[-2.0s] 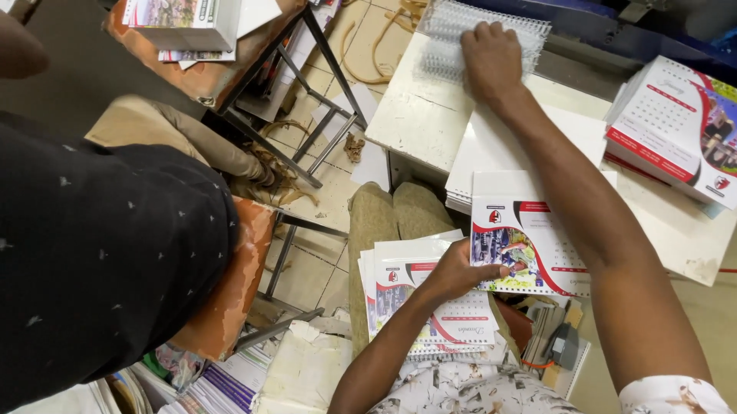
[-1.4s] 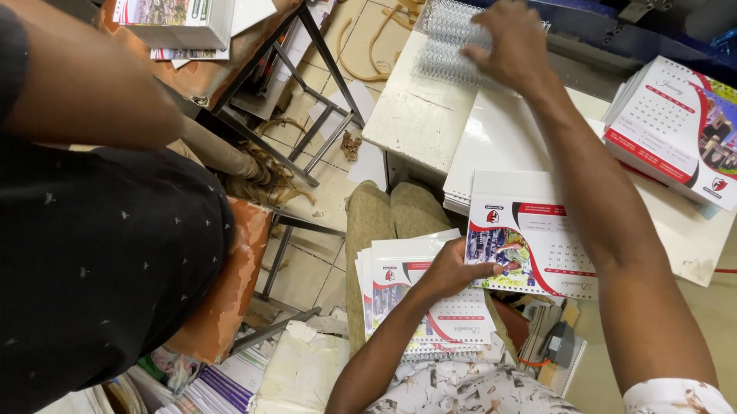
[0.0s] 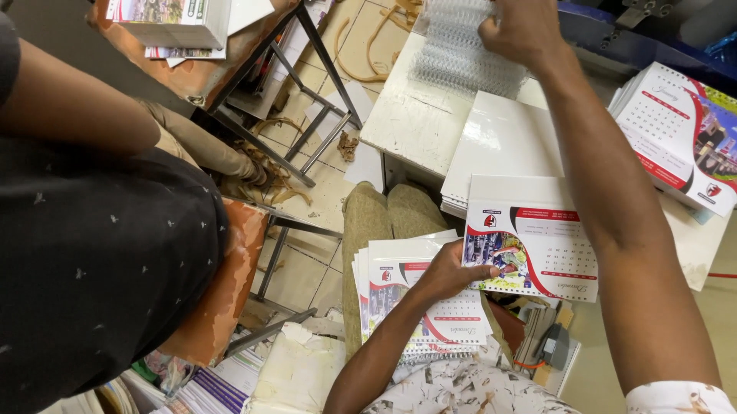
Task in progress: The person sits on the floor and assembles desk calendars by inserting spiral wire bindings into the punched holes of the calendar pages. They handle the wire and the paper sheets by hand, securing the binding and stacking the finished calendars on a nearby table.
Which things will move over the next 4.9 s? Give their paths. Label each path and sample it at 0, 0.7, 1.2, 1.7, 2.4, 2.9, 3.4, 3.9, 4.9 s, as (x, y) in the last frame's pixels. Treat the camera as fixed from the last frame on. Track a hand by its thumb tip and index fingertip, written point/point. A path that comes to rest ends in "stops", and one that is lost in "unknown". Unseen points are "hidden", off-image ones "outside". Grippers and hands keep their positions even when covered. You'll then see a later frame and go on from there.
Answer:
desk calendar with red and white December page: (532, 238) (539, 236) (548, 236) (545, 239) (538, 239) (537, 236) (555, 245) (549, 228) (583, 203)
bunch of white spiral wires: (489, 23) (698, 115) (710, 299) (669, 198) outside (713, 223) stops
single white spiral wire: hidden hidden hidden hidden hidden (658, 241) (623, 236) (688, 332) (602, 358)
left hand: (499, 270)/(491, 251) (500, 270)/(495, 249) (519, 275)/(504, 258) (512, 274)/(498, 261) (507, 271)/(496, 254) (505, 271)/(493, 253) (523, 273)/(509, 259) (513, 262)/(501, 250) (516, 247)/(502, 224)
right hand: (492, 23)/(493, 5) (687, 141)/(667, 105) (670, 284)/(659, 261) (635, 203)/(634, 183) (699, 243)/(679, 221) outside/(736, 216) (631, 251)/(641, 242) (665, 319)/(621, 314) (665, 227)/(661, 195)

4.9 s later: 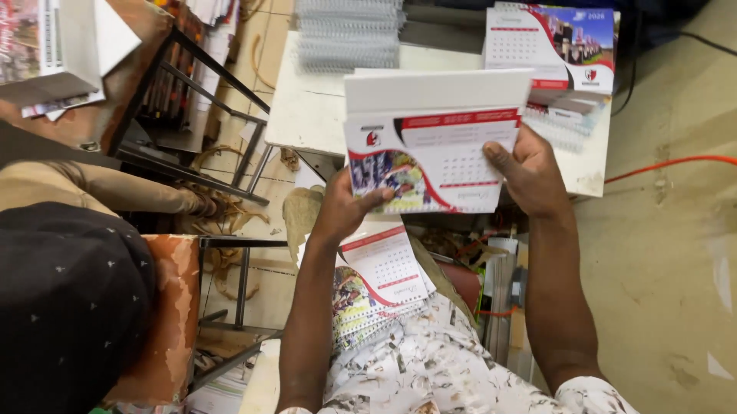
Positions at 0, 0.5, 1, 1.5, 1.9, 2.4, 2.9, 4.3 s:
desk calendar with red and white December page: (433, 143) (444, 116) (435, 84) (422, 136) (431, 148) (427, 141) (427, 137) (425, 143)
single white spiral wire: (503, 277) (456, 303) (456, 303) (566, 347) (630, 337) (450, 224) (443, 231) (444, 208)
left hand: (394, 199)/(382, 183) (407, 129)/(387, 114) (402, 129)/(391, 113) (382, 199)/(389, 201) (394, 201)/(397, 206) (393, 201)/(400, 204) (390, 204)/(400, 205) (402, 211)/(402, 224)
right hand: (488, 141)/(493, 117) (479, 136)/(483, 116) (482, 116)/(484, 91) (469, 349)/(458, 319) (518, 374)/(500, 358) (402, 223)/(400, 218) (398, 208)/(401, 207) (410, 213)/(416, 233)

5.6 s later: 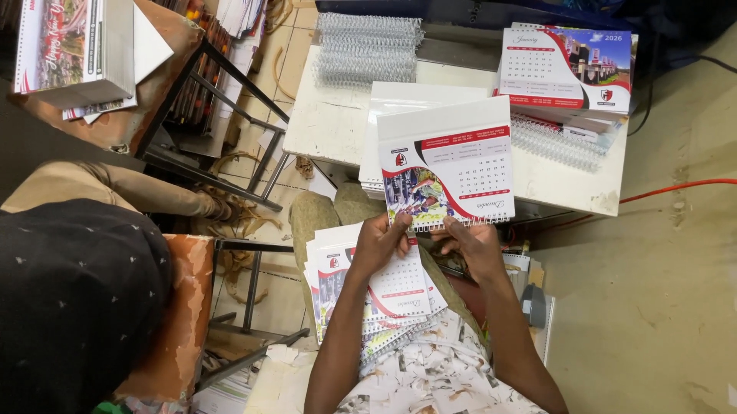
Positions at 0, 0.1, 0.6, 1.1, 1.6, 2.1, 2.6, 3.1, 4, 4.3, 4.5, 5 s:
desk calendar with red and white December page: (446, 162) (449, 167) (447, 168) (448, 168) (449, 169) (447, 171) (444, 171) (441, 171) (444, 169) (447, 173) (446, 172) (475, 196)
single white spiral wire: (451, 224) (451, 228) (450, 229) (449, 226) (450, 228) (449, 230) (451, 231) (450, 230) (448, 229) (445, 232) (444, 232) (449, 246)
left hand: (410, 214)/(408, 245) (409, 214)/(407, 244) (409, 214)/(408, 244) (416, 221)/(406, 233) (416, 223)/(405, 236) (415, 225)/(402, 242) (422, 228)/(408, 246) (429, 238)/(408, 248) (422, 231)/(411, 222) (417, 227)/(406, 224) (416, 228)/(406, 227) (421, 248)/(418, 244)
right hand: (448, 220)/(442, 236) (453, 222)/(447, 236) (476, 220)/(471, 237) (472, 219)/(466, 234) (496, 217)/(486, 223) (502, 220)/(494, 223) (500, 217)/(493, 233) (470, 221)/(473, 250) (450, 224)/(455, 250) (474, 220)/(469, 246) (479, 221)/(467, 249) (496, 230)/(486, 250)

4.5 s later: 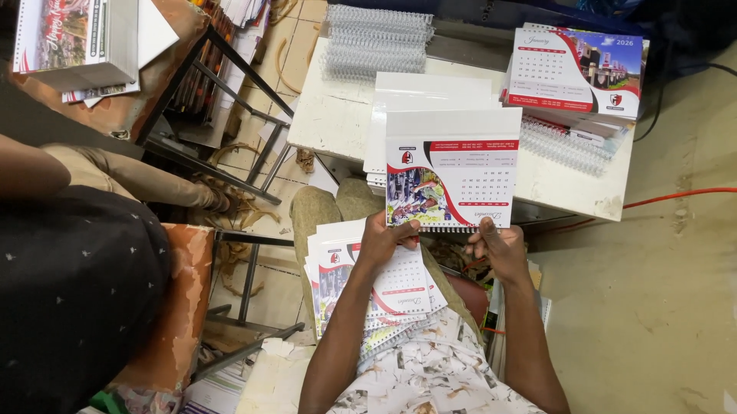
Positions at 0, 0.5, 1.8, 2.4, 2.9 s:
desk calendar with red and white December page: (451, 169) (480, 193) (381, 310) (377, 308) (362, 323)
single white spiral wire: (448, 229) (453, 243) (397, 368) (389, 358) hidden
stack of bound desk calendars: (374, 283) (374, 283) (374, 283) (357, 276) (358, 310)
left hand: (420, 225)/(410, 223) (426, 244)/(422, 240) (346, 321)/(326, 297) (342, 287)/(297, 274) (329, 318)/(302, 282)
right hand: (483, 219)/(470, 247) (500, 229)/(489, 248) (426, 279)/(433, 250) (398, 272)/(404, 248) (401, 307)/(398, 280)

